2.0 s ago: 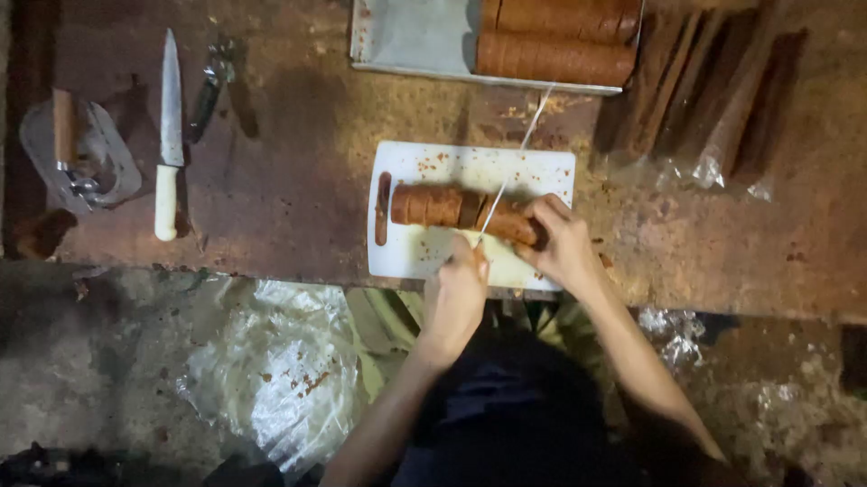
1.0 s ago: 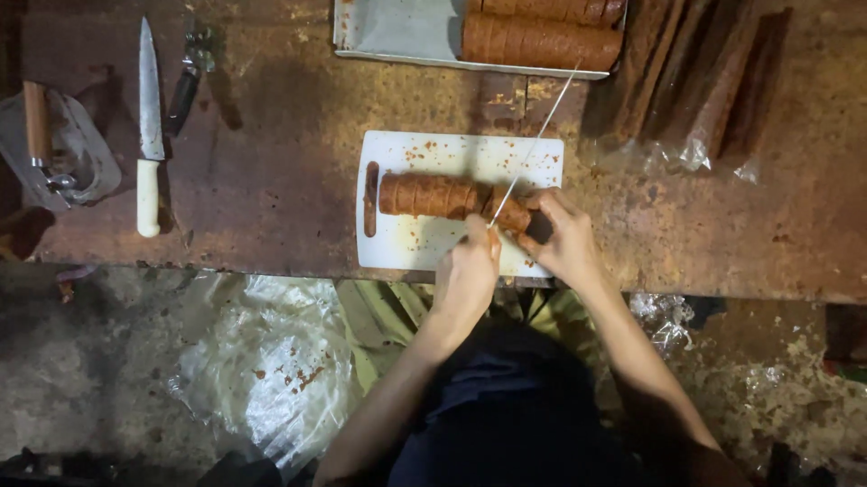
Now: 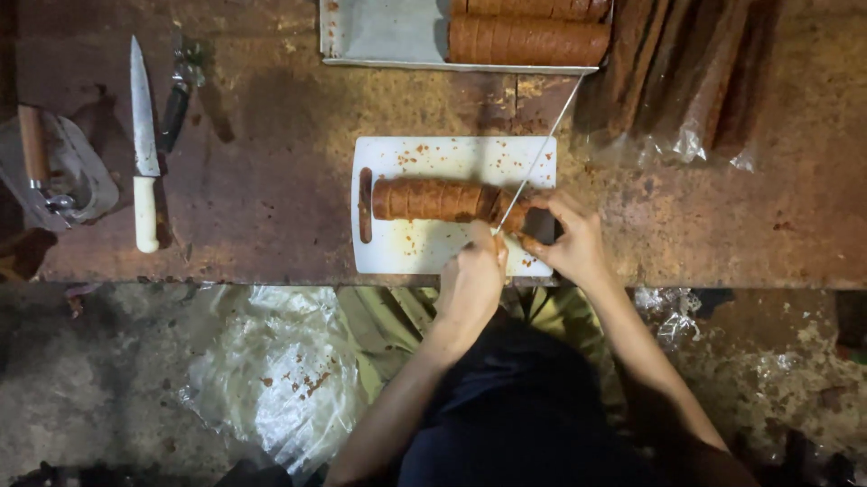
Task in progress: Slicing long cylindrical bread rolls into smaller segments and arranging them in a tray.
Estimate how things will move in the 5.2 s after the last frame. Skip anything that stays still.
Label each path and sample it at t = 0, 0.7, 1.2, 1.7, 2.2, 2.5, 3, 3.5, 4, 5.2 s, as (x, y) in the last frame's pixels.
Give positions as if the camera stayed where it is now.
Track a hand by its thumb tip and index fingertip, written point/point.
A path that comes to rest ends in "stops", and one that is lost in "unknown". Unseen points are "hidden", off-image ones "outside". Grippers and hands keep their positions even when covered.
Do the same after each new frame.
long white-handled knife: (523, 187) (494, 231) (314, 181) (317, 188) (317, 188) (317, 188) (317, 188) (317, 188) (317, 188) (413, 171)
brown cylindrical bread roll: (451, 202) (454, 201) (441, 200) (394, 106) outside (404, 9) stops
brown cylindrical bread roll: (711, 70) (711, 70) (711, 70) (711, 70) (711, 70) (712, 64) (629, 68) (492, 178) (469, 201) (472, 200)
clear plastic wrapper: (709, 80) (709, 80) (709, 80) (709, 80) (709, 80) (710, 71) (625, 77) (419, 226) (259, 370) (270, 375)
left hand: (503, 239)/(489, 249) (478, 282)/(462, 291) (350, 223)/(298, 225) (410, 161)/(364, 119) (426, 60)/(403, 25) (399, 127)/(393, 118) (477, 195)/(468, 167) (355, 222)/(375, 193) (275, 412)/(266, 414) (419, 217)/(403, 229)
right hand: (522, 239)/(530, 209) (539, 242)/(556, 213) (501, 244)/(490, 192) (471, 95)/(443, 71) outside (671, 12)/outside (560, 131)/(583, 111) (469, 201)/(476, 183) (450, 233)/(441, 179) (436, 223)/(437, 192)

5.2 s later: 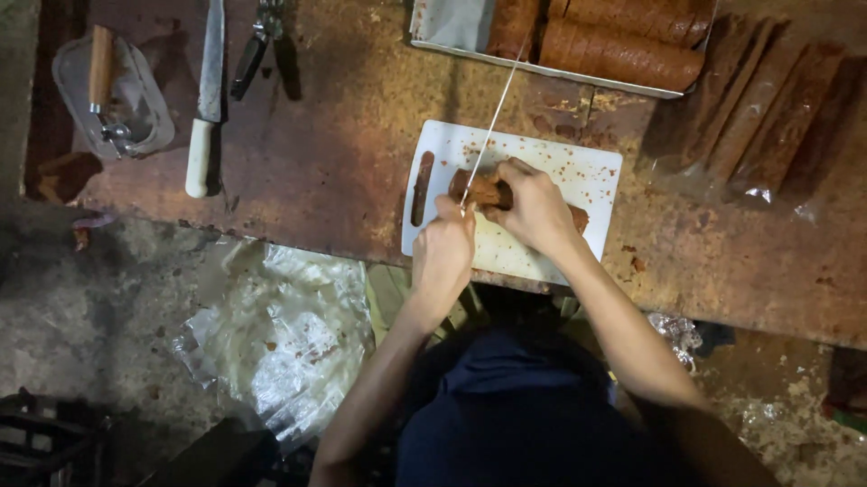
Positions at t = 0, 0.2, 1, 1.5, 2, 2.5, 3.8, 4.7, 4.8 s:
long white-handled knife: (478, 162) (470, 177) (489, 175) (468, 232) (471, 250) (528, 175) (494, 259) (539, 227) (558, 219)
left hand: (478, 209)/(458, 218) (469, 214)/(451, 220) (493, 212)/(475, 233) (461, 287)/(449, 300) (469, 300)/(448, 310) (522, 219)/(508, 228) (477, 321)/(463, 327) (517, 287)/(492, 275) (542, 264)/(520, 260)
right hand: (488, 217)/(495, 187) (491, 216)/(496, 187) (504, 223)/(512, 193) (512, 229)/(512, 187) (515, 220)/(520, 190) (524, 231)/(536, 194) (551, 240)/(560, 200) (569, 238)/(580, 219) (567, 240)/(580, 222)

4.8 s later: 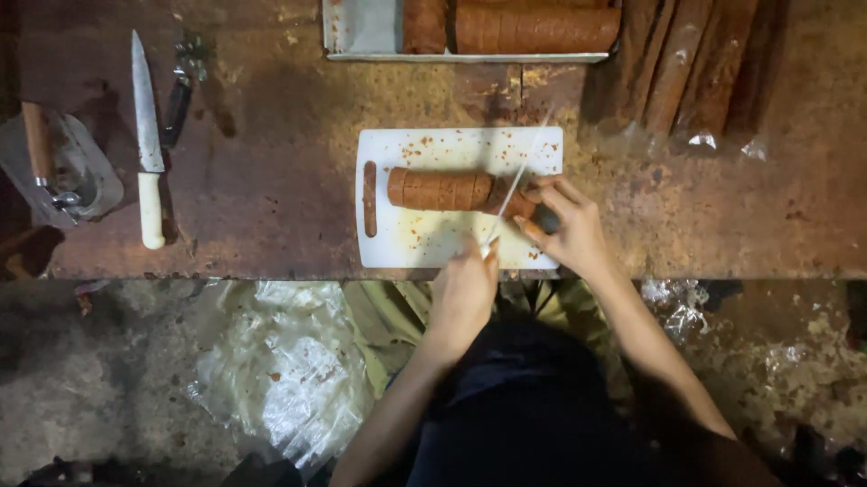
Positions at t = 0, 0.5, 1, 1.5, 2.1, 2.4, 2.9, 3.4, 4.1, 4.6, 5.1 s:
long white-handled knife: (505, 203) (517, 175) (483, 244) (523, 188) (518, 206) (344, 191) (332, 186) stops
brown cylindrical bread roll: (463, 191) (462, 189) (467, 188) (465, 189) (464, 191) (462, 193) (444, 184) outside outside stops
brown cylindrical bread roll: (717, 68) (717, 68) (717, 68) (717, 68) (717, 68) (717, 68) (717, 68) (717, 68) (717, 68) (760, 64) (497, 207)
clear plastic wrapper: (715, 76) (715, 76) (715, 76) (715, 76) (715, 76) (715, 76) (715, 76) (715, 76) (715, 76) (755, 73) (487, 209)
left hand: (496, 251)/(477, 250) (507, 216)/(492, 225) (472, 300)/(444, 295) (513, 236)/(493, 240) (504, 256)/(475, 247) (373, 237)/(342, 247) (437, 214)/(416, 150) (366, 40)/(356, 8) (371, 173)/(377, 166) (466, 204)/(468, 194) (468, 221)/(471, 221)
right hand: (518, 222)/(525, 202) (522, 223)/(527, 209) (526, 220)/(531, 203) (523, 220)/(525, 209) (527, 228)/(534, 204) (519, 237)/(523, 179) (512, 212)/(504, 170) unknown

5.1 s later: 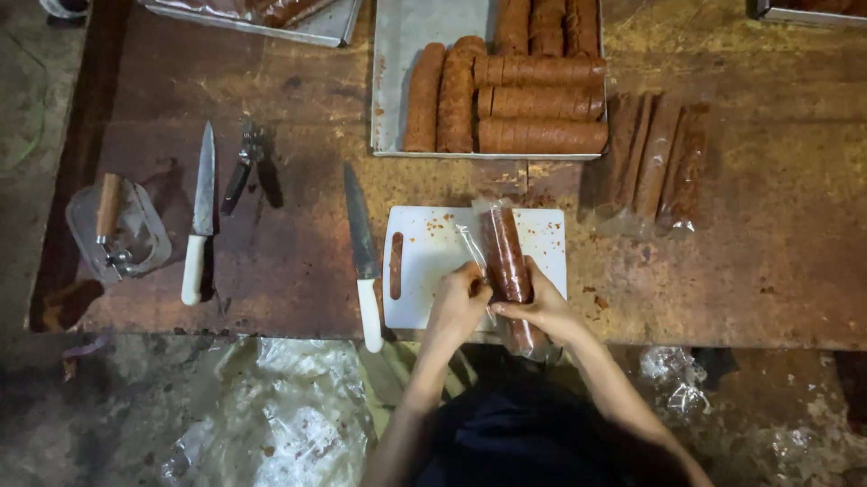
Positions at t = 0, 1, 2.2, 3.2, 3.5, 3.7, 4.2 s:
long white-handled knife: (363, 257) (363, 257) (438, 237) (451, 251) (434, 331) (456, 279) (450, 330)
brown cylindrical bread roll: (511, 275) (497, 256) (484, 261) (482, 259) stops
clear plastic wrapper: (504, 275) (277, 432) (288, 434) stops
left hand: (486, 285)/(489, 286) (327, 484)/(326, 486) (444, 283)/(430, 288) (456, 295)/(443, 301) (432, 407)/(417, 388) (459, 325)/(447, 325) (444, 392)/(438, 385)
right hand: (490, 312)/(503, 264) (502, 281)/(489, 235) (456, 286)/(457, 254) (469, 285)/(472, 253) (479, 284)/(474, 248) (489, 287)/(490, 251) (485, 289)/(488, 249)

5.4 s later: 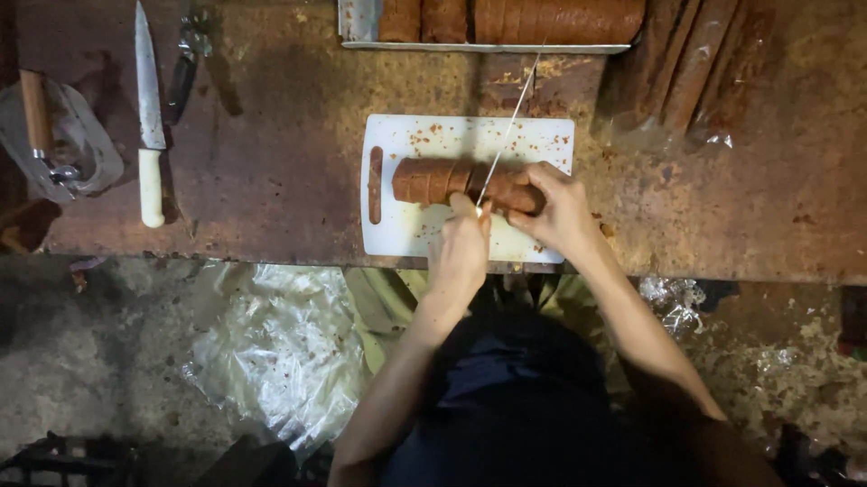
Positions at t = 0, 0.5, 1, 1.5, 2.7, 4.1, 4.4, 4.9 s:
long white-handled knife: (494, 165) (475, 224) (515, 167) (465, 260) (475, 266) (522, 214) (337, 183) (329, 178)
left hand: (492, 217)/(475, 223) (466, 285)/(446, 280) (511, 217)/(484, 222) (452, 314)/(443, 323) (468, 313)/(446, 312) (509, 255)/(487, 252) (377, 233)/(348, 234) (434, 205)/(418, 148)
right hand: (506, 218)/(514, 189) (512, 223)/(522, 186) (519, 221)/(533, 198) (516, 220)/(533, 192) (531, 225)/(546, 199) (555, 230)/(573, 199) (537, 230)/(538, 185) (494, 207)/(492, 155)

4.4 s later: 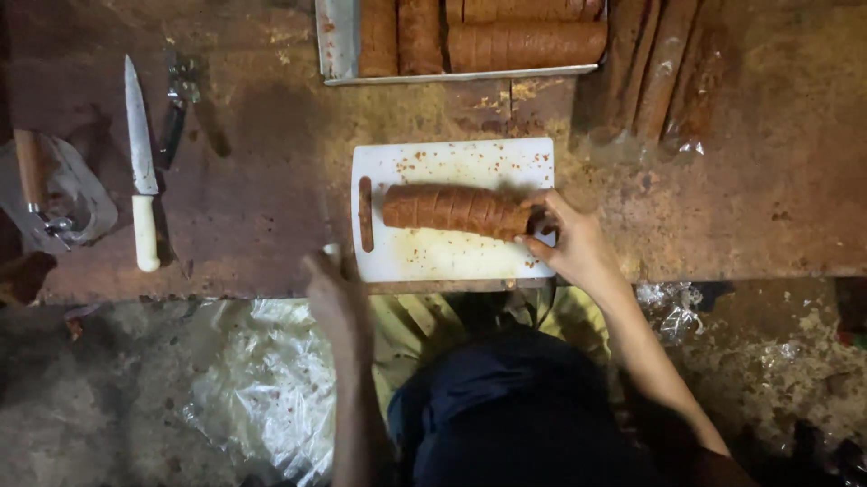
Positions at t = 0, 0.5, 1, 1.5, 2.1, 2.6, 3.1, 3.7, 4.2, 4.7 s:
brown cylindrical bread roll: (457, 210) (449, 204) outside (345, 28) stops
brown cylindrical bread roll: (703, 74) (703, 74) (703, 74) (703, 74) (707, 76) (515, 220) (519, 212) (471, 208) (461, 224) (452, 220)
clear plastic wrapper: (702, 82) (702, 82) (702, 82) (702, 82) (704, 86) (514, 237) (461, 241) (223, 369) (248, 400) (248, 400)
left hand: (371, 262)/(343, 265) (425, 231)/(405, 177) (343, 73)/(315, 41) (358, 94)/(326, 79) (415, 201)/(418, 196) (493, 214)/(502, 199) (440, 236)/(443, 208) (234, 415)/(224, 397) (325, 350)/(320, 352) (347, 258)/(319, 251)
right hand: (526, 248)/(523, 204) (482, 228)/(476, 179) outside outside (686, 72)/(730, 61) (544, 260)/(505, 235) (499, 214)/(517, 180) (471, 234)/(449, 189) (469, 253)/(452, 210) (442, 259)/(422, 205)

